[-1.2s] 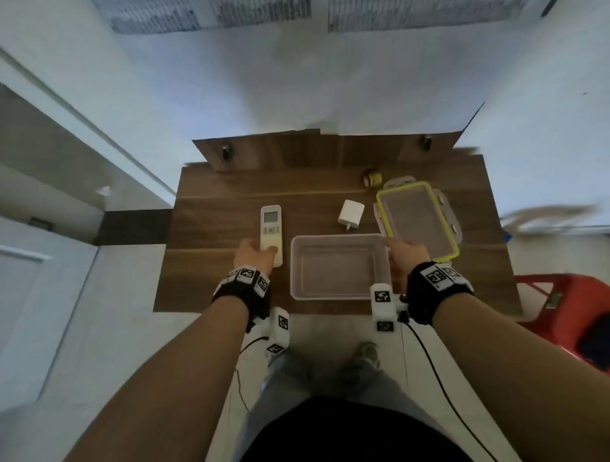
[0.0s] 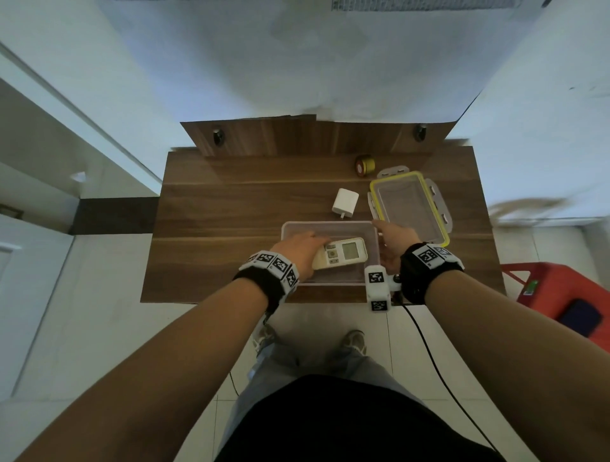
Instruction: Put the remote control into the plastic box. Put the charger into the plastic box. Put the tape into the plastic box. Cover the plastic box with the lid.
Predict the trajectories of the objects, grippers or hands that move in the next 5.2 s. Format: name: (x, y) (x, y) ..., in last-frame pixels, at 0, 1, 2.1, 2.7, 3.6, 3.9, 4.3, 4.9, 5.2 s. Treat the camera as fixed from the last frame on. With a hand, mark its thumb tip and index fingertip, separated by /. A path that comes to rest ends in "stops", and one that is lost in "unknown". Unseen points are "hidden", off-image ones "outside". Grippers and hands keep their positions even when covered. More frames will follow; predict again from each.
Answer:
white remote control: (338, 253) (322, 270) stops
white charger: (345, 202) (344, 202) (314, 245) (298, 251) stops
orange and yellow tape roll: (365, 166) (365, 166) (365, 166) (365, 166) (366, 166) (347, 189) (332, 253) (328, 249) (331, 244)
left hand: (310, 269)/(330, 239) (282, 239)/(275, 217) (289, 262)/(290, 242) (291, 257)/(284, 237) (283, 221)/(284, 235) (282, 222)/(280, 236) (281, 222)/(278, 240) (283, 233)/(283, 244) (285, 234)/(286, 242)
right hand: (369, 221)/(373, 232) (345, 201)/(353, 185) (301, 251)/(314, 232) (305, 244)/(312, 235) (363, 170)/(358, 164) (346, 196)/(348, 172) (328, 256)/(341, 249) (332, 249)/(338, 244) (407, 235)/(405, 233)

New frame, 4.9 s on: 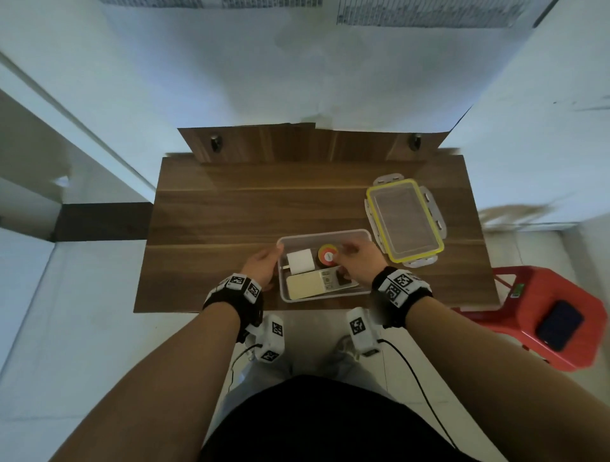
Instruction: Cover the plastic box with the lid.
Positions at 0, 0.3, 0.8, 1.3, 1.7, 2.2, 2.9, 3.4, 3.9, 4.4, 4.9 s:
clear lid with yellow rim: (404, 221) (404, 221) (406, 217) (431, 171) (359, 219) (332, 264) stops
left hand: (284, 240)/(281, 251) (285, 241)/(285, 248) (273, 240)/(279, 255) (271, 227)/(266, 221) (274, 206)/(283, 209) (282, 259)/(274, 250) (286, 260)/(277, 247) (288, 261)/(275, 245) (291, 257)/(277, 244) (288, 261)/(277, 248) (284, 260)/(287, 251)
right hand: (332, 255)/(337, 251) (404, 242)/(402, 239) (420, 262)/(416, 258) (480, 152)/(478, 147) (418, 196)/(415, 193) (376, 250)/(383, 242) (373, 244)/(366, 245) (375, 246)/(368, 247) (373, 245)/(380, 238) (372, 250)/(369, 243) (372, 249)/(374, 249)

